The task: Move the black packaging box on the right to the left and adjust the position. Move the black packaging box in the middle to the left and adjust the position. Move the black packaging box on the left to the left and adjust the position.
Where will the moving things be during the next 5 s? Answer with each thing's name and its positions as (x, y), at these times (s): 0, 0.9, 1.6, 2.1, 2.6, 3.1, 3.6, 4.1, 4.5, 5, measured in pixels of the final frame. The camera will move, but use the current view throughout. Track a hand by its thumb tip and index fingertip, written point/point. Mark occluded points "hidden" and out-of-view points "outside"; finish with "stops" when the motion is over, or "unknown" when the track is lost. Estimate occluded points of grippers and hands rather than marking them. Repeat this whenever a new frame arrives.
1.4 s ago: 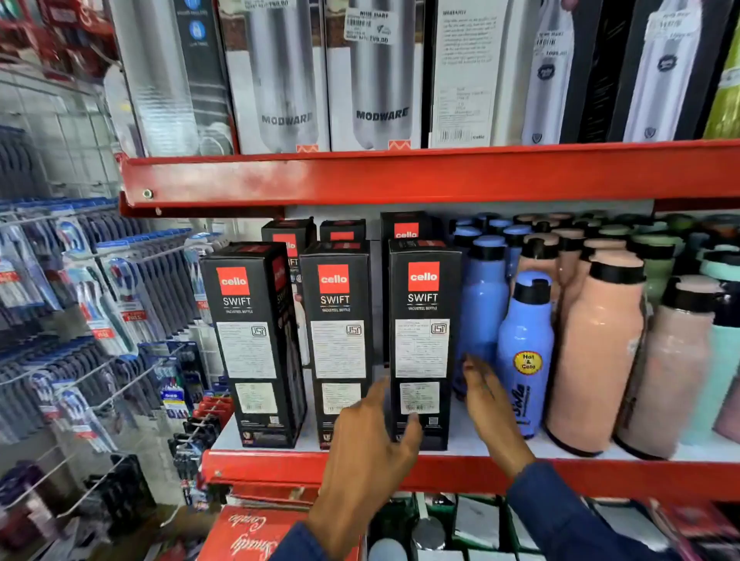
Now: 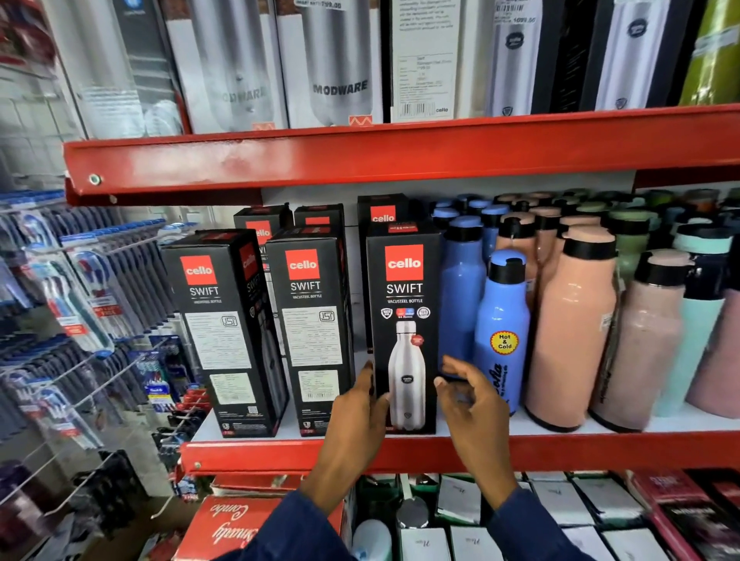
black Cello Swift bottle box: (314, 333) (301, 331) (297, 318) (316, 333) stops
left hand: (388, 391)/(382, 362) (328, 390)/(290, 346) (294, 390)/(260, 322) (295, 382)/(285, 338) (236, 405)/(237, 378) (245, 391)/(198, 340) (212, 386)/(212, 327) (219, 419)/(218, 387) (214, 425)/(215, 410) (204, 434)/(199, 412)
right hand: (440, 382)/(442, 360) (345, 380)/(334, 349) (329, 373)/(345, 338) (338, 393)/(348, 365) (293, 398)/(281, 377) (245, 372)/(237, 341) (246, 382)/(258, 352) (254, 415)/(261, 382) (253, 430)/(259, 394) (253, 442)/(255, 404)

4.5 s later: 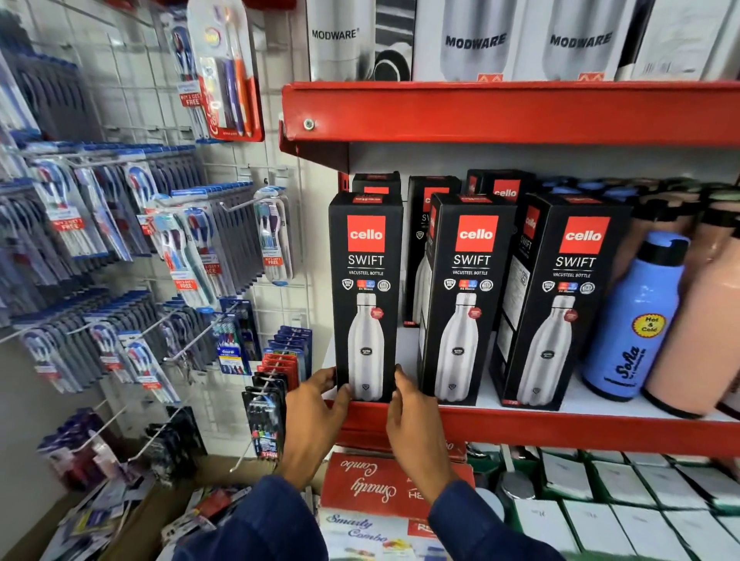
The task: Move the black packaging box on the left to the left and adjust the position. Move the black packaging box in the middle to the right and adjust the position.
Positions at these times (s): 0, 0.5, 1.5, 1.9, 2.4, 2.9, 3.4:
black Cello Swift bottle box: (558, 303) (558, 303) (558, 303) (558, 303) (558, 303) (549, 306) (542, 309)
left hand: (346, 386)/(343, 373) (342, 394)/(330, 373) (449, 401)/(425, 358) (442, 407)/(417, 366) (457, 395)/(458, 372) (534, 402)/(498, 356) (530, 406)/(516, 368)
right hand: (394, 394)/(393, 359) (398, 405)/(395, 369) (479, 406)/(480, 367) (478, 410)/(476, 372) (530, 406)/(524, 389) (563, 405)/(573, 369) (572, 413)/(564, 373)

